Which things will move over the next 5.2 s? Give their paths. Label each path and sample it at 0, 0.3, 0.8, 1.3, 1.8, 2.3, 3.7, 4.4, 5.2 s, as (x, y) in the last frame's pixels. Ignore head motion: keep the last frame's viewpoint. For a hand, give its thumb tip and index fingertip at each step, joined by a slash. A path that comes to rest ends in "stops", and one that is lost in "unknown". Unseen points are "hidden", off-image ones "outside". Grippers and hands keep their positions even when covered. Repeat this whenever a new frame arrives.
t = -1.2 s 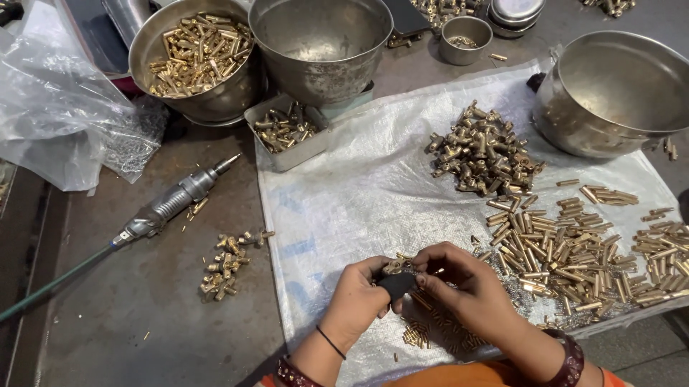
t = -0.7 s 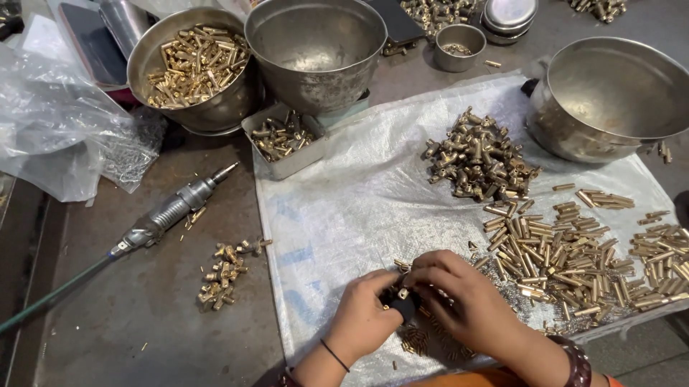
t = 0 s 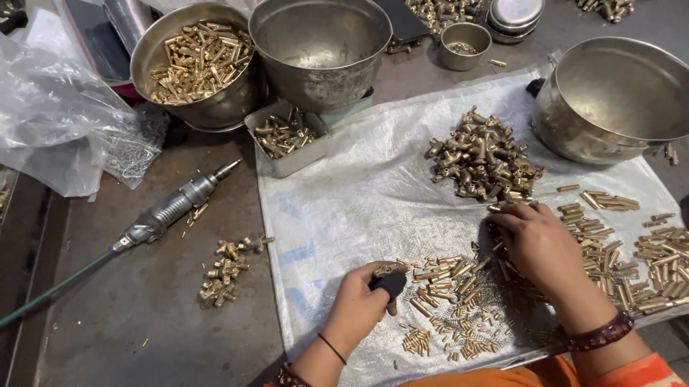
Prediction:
brass valve fitting assembly: (388, 272) (389, 279) (388, 276) (400, 285) (404, 288) (386, 297) (376, 296) (382, 301) (391, 271)
left hand: (388, 291)/(404, 270) (399, 297)/(413, 283) (393, 296)/(407, 283) (409, 302)/(417, 279) (410, 307)/(424, 292) (393, 270)/(407, 283) (371, 257)/(381, 267) (387, 264)/(396, 283) (397, 294)/(403, 263)
right hand: (505, 233)/(491, 216) (482, 240)/(479, 225) (429, 297)/(407, 269) (421, 272)/(418, 265) (415, 279)/(413, 273) (422, 265)/(417, 254) (396, 295)/(389, 272) (422, 257)/(424, 245) (426, 257)/(429, 229)

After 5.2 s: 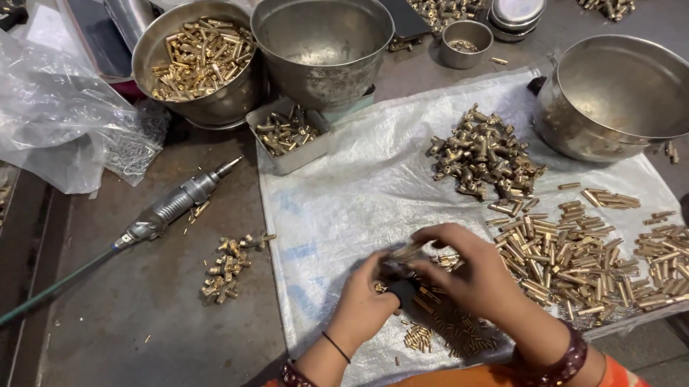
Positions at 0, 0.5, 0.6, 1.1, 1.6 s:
brass valve fitting assembly: (390, 271) (377, 266) stops
left hand: (396, 293)/(402, 262) (384, 278)/(394, 262) (384, 275)/(391, 261) (388, 277)/(395, 267) (388, 280)/(397, 271)
right hand: (425, 257)/(428, 229) (426, 302)/(411, 279) (428, 302)/(412, 282) (432, 317)/(409, 291) (430, 318)/(414, 295)

